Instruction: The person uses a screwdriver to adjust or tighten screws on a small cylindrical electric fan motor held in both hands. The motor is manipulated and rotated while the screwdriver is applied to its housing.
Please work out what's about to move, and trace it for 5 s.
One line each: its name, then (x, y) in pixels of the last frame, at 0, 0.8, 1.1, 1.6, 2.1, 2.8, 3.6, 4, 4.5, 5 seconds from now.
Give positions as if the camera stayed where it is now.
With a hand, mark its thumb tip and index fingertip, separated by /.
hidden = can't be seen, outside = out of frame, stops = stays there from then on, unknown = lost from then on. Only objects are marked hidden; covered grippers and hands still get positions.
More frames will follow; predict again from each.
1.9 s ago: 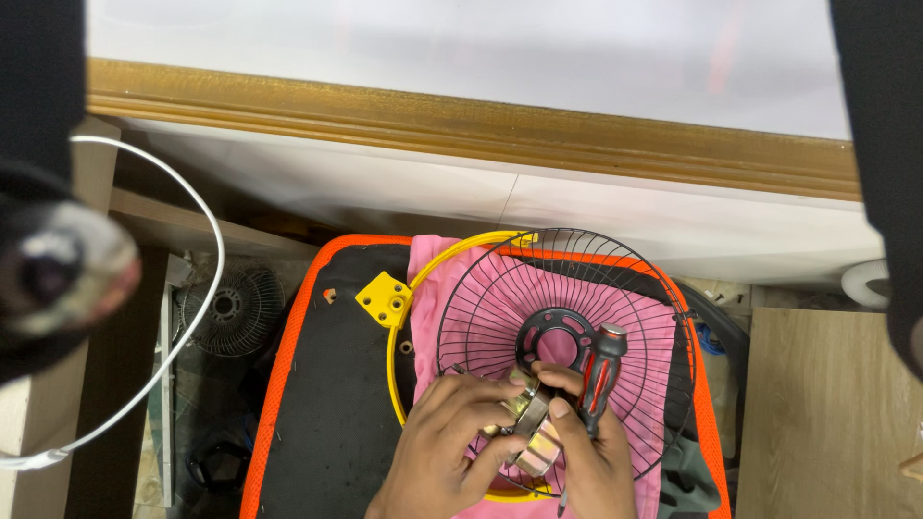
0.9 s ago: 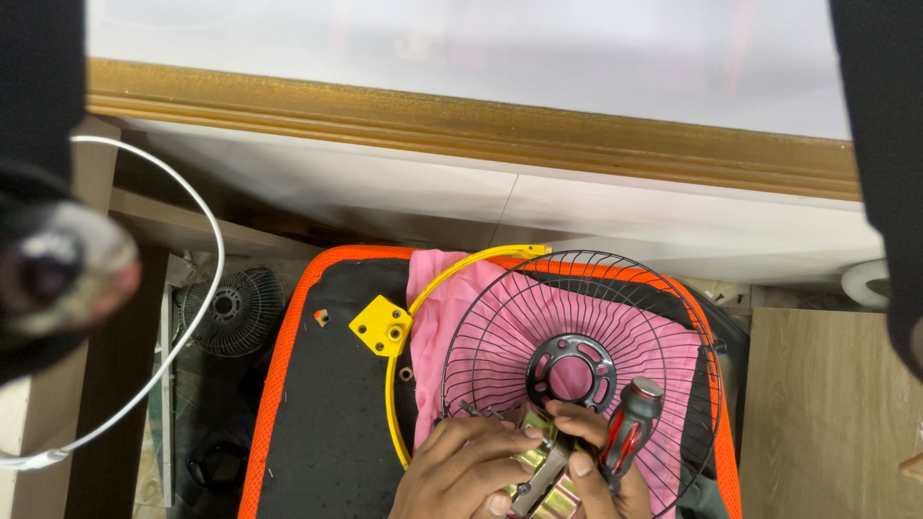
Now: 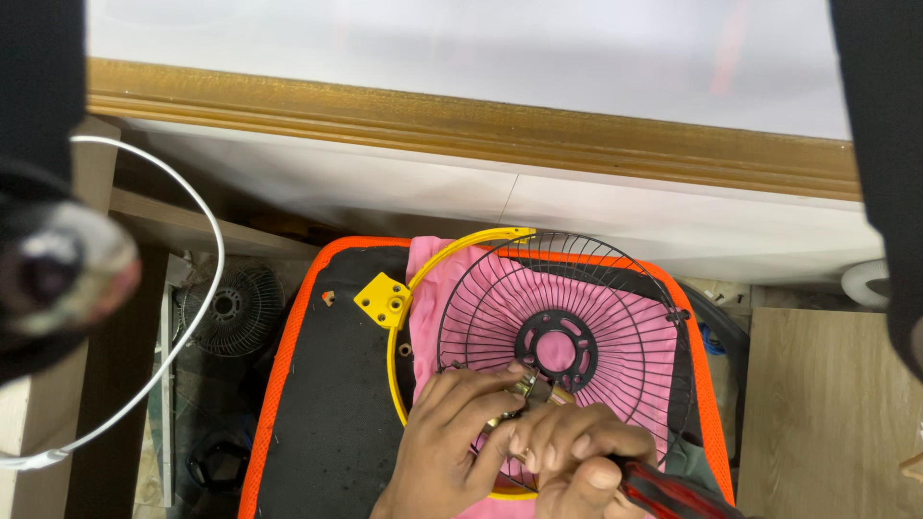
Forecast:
small metal fan motor: (528, 404) (519, 405) (510, 396) (504, 378) (505, 381) (507, 380) (506, 379) (508, 380) (513, 381) (522, 381)
red and black screwdriver: (649, 487) (672, 473) (640, 447) (623, 356) (633, 358) (575, 335) (591, 346) (556, 381) (611, 346) (656, 342)
left hand: (518, 428)/(514, 400) (516, 419)/(512, 395) (509, 410)/(506, 384) (506, 369)/(506, 348) (504, 373)/(506, 349) (501, 363)/(511, 333) (511, 362)/(495, 341) (513, 363)/(501, 338) (506, 359)/(506, 338) (517, 365)/(516, 343)
right hand: (615, 484)/(589, 447) (646, 482)/(610, 432) (601, 459)/(585, 400) (589, 376)/(571, 331) (608, 380)/(576, 335) (516, 354)/(495, 353) (506, 355)/(512, 336) (501, 365)/(510, 347) (522, 347)/(516, 337) (558, 341)/(542, 341)

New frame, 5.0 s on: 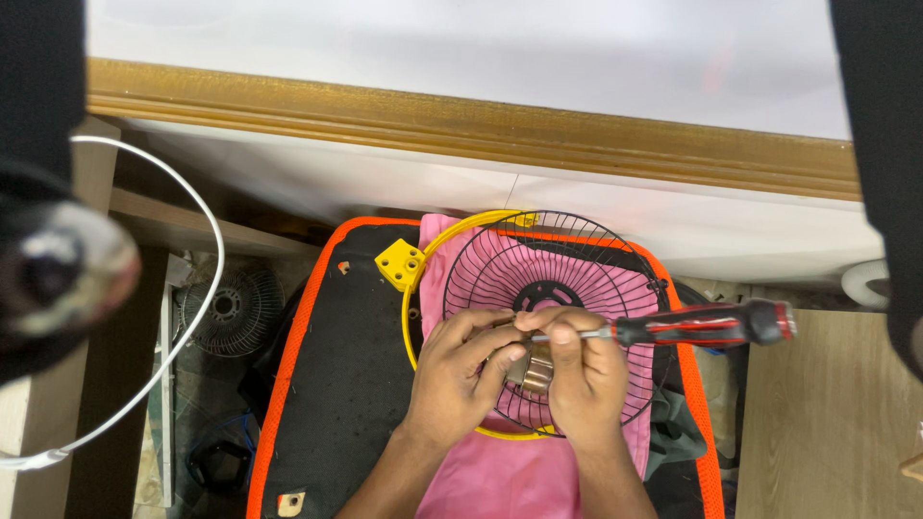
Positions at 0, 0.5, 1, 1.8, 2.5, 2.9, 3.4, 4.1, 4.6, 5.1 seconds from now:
red and black screwdriver: (653, 329) (638, 314) stops

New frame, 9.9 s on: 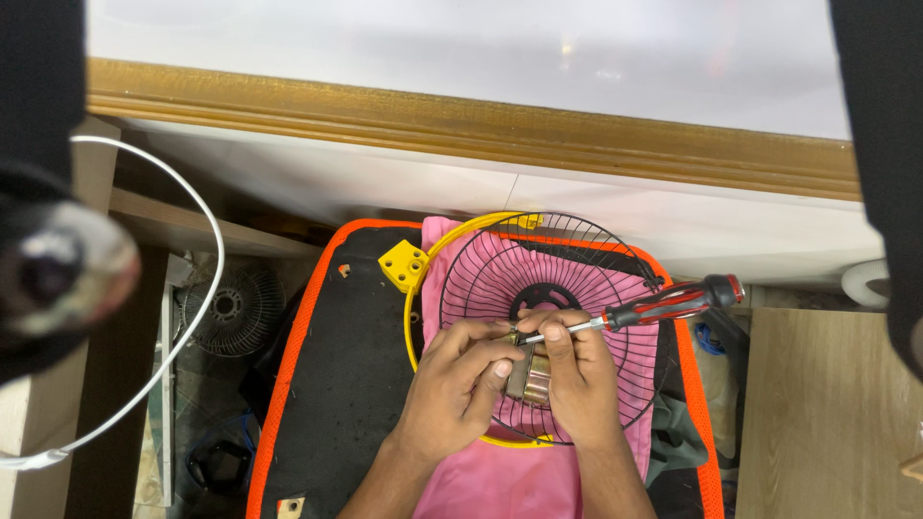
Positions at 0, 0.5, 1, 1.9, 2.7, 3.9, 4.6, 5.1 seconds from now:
small metal fan motor: (524, 373) (521, 371) (524, 372) (524, 373) (512, 370) (503, 366) (497, 367) (491, 375)
red and black screwdriver: (635, 313) (635, 313) (635, 313) (635, 313) (624, 307) (606, 299) (596, 297) (590, 307)
left hand: (511, 364)/(518, 349) (515, 378)/(506, 337) (517, 366)/(515, 346) (513, 366)/(513, 342) (505, 366)/(498, 343) (488, 358)/(492, 338) (482, 360)/(486, 338) (479, 372)/(475, 350)
right hand: (552, 326)/(538, 327) (553, 327)/(540, 328) (554, 326)/(539, 325) (554, 326)/(539, 327) (541, 321)/(528, 323) (527, 319)/(515, 316) (520, 319)/(508, 316) (512, 327)/(500, 326)

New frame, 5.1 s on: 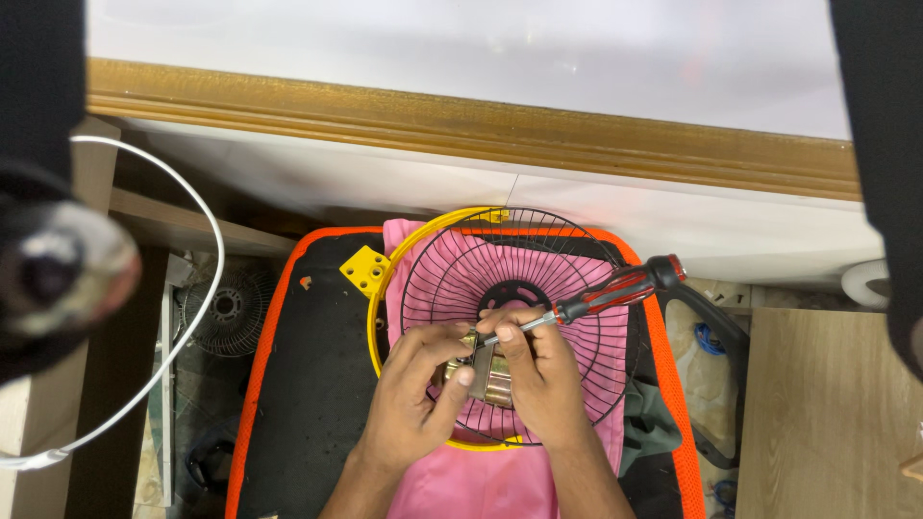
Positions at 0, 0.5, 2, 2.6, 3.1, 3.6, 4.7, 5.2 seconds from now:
small metal fan motor: (483, 375) (487, 381) (509, 411) (496, 385) (482, 385) (489, 386) (491, 376) (469, 379)
red and black screwdriver: (583, 306) (591, 318) (629, 367) (606, 325) (581, 316) (589, 314) (598, 305) (584, 358)
left hand: (471, 372)/(466, 350) (478, 380)/(471, 359) (496, 414)/(501, 393) (481, 377)/(481, 356) (478, 380)/(469, 363) (480, 379)/(484, 365) (475, 366)/(486, 352) (483, 388)/(472, 353)
right hand: (505, 327)/(493, 326) (510, 339)/(500, 335) (533, 376)/(524, 371) (521, 341)/(511, 340) (504, 339)/(492, 338) (510, 339)/(500, 338) (520, 331)/(505, 331) (491, 367)/(487, 363)

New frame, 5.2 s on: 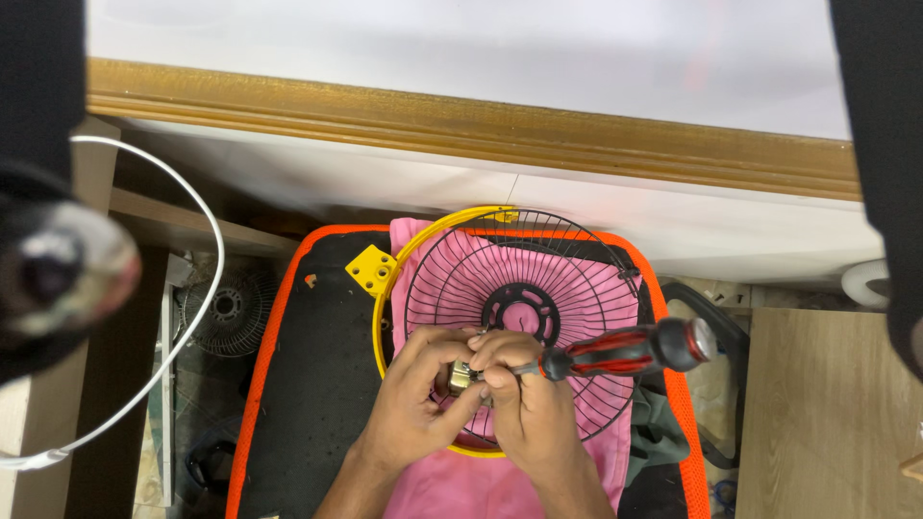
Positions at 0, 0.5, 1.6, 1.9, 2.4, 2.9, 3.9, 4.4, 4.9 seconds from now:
small metal fan motor: (470, 379) (470, 377) (472, 377) (476, 380) (485, 381) (496, 374) (492, 373) (498, 376) (506, 377)
red and black screwdriver: (587, 359) (569, 377) (551, 344) (566, 355) (584, 346) (628, 408) (593, 374) (595, 375) (602, 371)
left hand: (484, 388)/(473, 353) (484, 378)/(473, 351) (486, 380)/(480, 344) (488, 377)/(478, 347) (482, 373)/(480, 354) (478, 371)/(485, 358) (493, 378)/(480, 354) (492, 384)/(487, 367) (486, 373)/(494, 360)
right hand: (493, 367)/(489, 363) (478, 363)/(485, 355) (473, 361)/(479, 348) (486, 366)/(486, 352) (495, 363)/(496, 352) (537, 381)/(519, 343) (518, 384)/(483, 331) (521, 377)/(490, 330) (528, 372)/(499, 330)

